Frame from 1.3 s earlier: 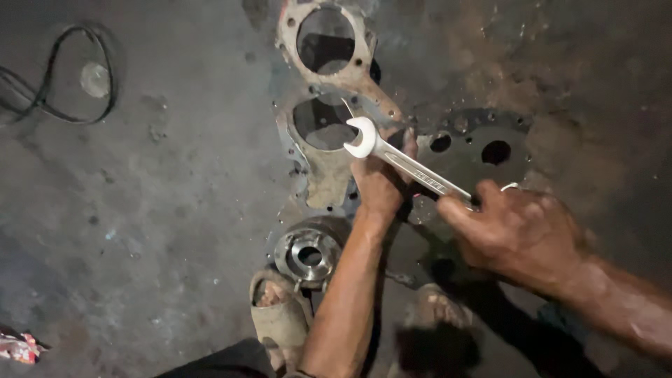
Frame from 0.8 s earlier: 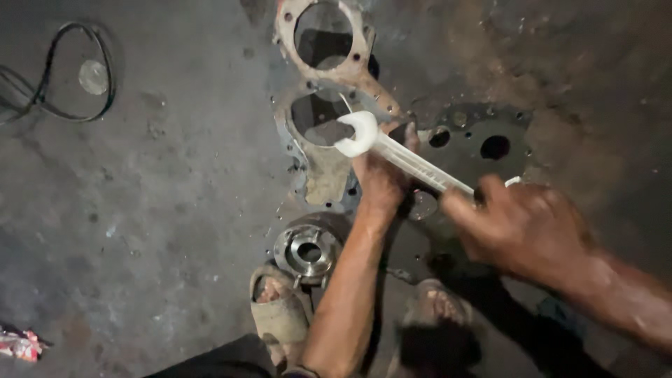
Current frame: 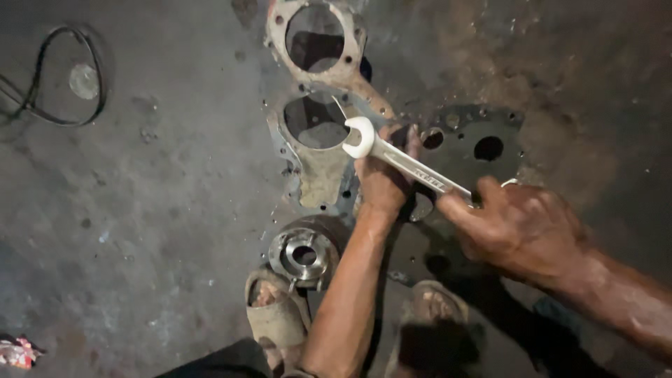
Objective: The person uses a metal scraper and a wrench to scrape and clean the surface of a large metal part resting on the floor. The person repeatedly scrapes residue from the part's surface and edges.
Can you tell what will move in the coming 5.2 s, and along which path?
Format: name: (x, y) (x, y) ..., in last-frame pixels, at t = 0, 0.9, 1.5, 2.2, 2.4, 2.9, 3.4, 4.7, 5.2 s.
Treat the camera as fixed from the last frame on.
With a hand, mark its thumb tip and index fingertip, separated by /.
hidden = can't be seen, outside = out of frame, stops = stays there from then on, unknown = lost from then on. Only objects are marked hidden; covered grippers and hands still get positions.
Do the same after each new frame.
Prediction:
silver open-end wrench: (416, 170) (414, 180) (414, 214) (439, 173) (407, 218) (416, 188) (438, 169) (436, 168) (419, 182)
dark flat metal scraper: (399, 139) (406, 144) (407, 139) (413, 135) (407, 132) (414, 137) (419, 138) (426, 135) (426, 133)
left hand: (415, 129)/(402, 128) (421, 137)/(410, 133) (422, 134)/(414, 135) (434, 123)/(420, 120) (427, 131)/(418, 136) (433, 131)/(426, 131) (440, 126)/(432, 128) (449, 126)/(437, 132) (449, 133)/(442, 131)
right hand: (468, 223)/(459, 213) (472, 222)/(469, 224) (482, 228)/(484, 238) (477, 216)/(482, 222) (481, 235)/(485, 243) (481, 223)/(481, 228) (486, 208)/(476, 197) (493, 219)/(484, 213) (492, 222)/(493, 228)

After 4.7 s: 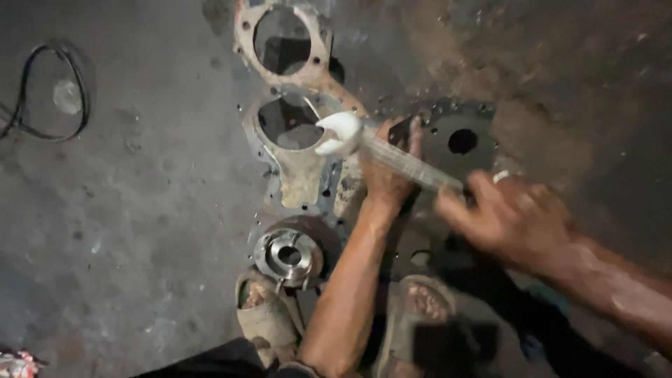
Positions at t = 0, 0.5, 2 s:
silver open-end wrench: (405, 164) (391, 178) (361, 195)
dark flat metal scraper: (399, 132) (399, 130) (377, 142)
left hand: (420, 122)/(410, 128) (420, 129)/(415, 127) (394, 125)/(394, 134)
right hand: (463, 210)/(452, 205) (462, 213)/(463, 220) (411, 223)/(419, 222)

